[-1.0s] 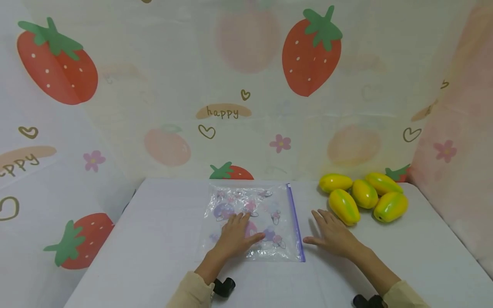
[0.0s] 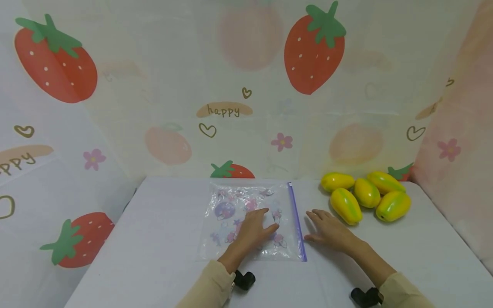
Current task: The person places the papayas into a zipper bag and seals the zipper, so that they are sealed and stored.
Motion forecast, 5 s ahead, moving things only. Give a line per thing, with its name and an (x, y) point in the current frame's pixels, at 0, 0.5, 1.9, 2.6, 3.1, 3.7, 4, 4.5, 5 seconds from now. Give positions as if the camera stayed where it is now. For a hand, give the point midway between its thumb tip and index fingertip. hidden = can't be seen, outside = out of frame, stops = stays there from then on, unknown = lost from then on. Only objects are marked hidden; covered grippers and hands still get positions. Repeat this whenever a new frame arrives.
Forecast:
left hand: (268, 213) (281, 215) (289, 218) (286, 216) (285, 215) (285, 220) stops
right hand: (299, 220) (297, 223) (291, 223) (290, 224) (289, 224) (289, 225) (289, 225) (289, 224) (296, 218)

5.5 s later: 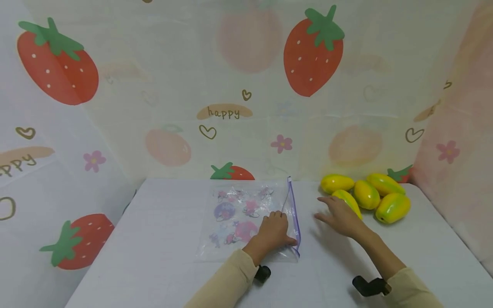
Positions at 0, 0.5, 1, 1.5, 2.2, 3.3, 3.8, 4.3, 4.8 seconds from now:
yellow-green papaya: (347, 206) (347, 206) (344, 209) (344, 208) (344, 207) (343, 208) (339, 208) (335, 207) (331, 205)
right hand: (309, 203) (328, 194) (333, 197) (333, 198) (333, 201) (331, 198) (328, 197) (324, 195) (320, 194)

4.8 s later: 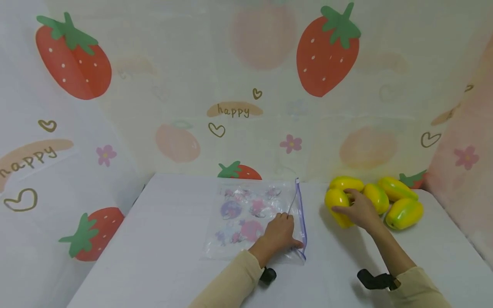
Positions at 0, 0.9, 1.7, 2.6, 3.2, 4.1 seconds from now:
yellow-green papaya: (340, 208) (320, 208) (307, 209) stops
left hand: (290, 228) (291, 229) (290, 228) (287, 224) (283, 219) (286, 221)
right hand: (329, 197) (311, 196) (298, 197) stops

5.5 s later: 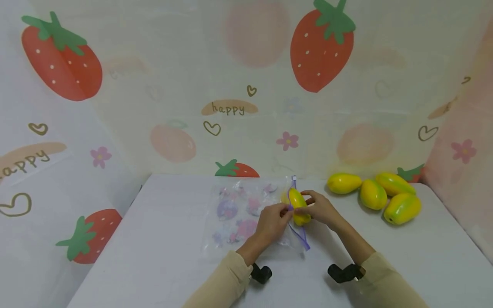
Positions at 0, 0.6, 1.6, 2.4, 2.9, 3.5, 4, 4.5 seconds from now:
yellow-green papaya: (296, 206) (291, 208) (283, 198) (275, 201) stops
right hand: (291, 198) (289, 202) (287, 197) (284, 200) (289, 197) (301, 189) (310, 184) (317, 179)

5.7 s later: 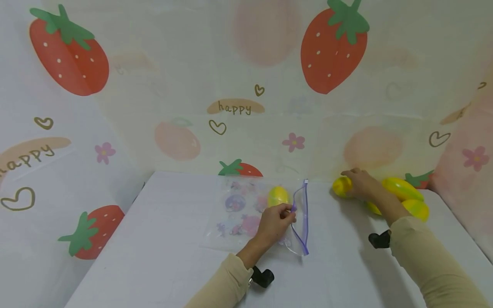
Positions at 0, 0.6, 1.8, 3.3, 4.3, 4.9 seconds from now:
yellow-green papaya: (349, 187) (348, 186) (342, 177) (320, 198) (307, 208) (303, 209)
right hand: (334, 182) (334, 182) (331, 176) (312, 187) (301, 195) (298, 195)

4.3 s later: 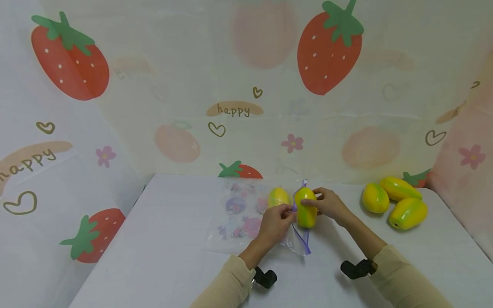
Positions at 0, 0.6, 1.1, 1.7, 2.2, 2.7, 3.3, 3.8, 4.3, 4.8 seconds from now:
yellow-green papaya: (306, 208) (302, 209) (299, 207) (294, 206) (284, 205) stops
right hand: (300, 195) (297, 196) (296, 197) (296, 198) (291, 197) (293, 196) (305, 191) (320, 182) (332, 175) (343, 173)

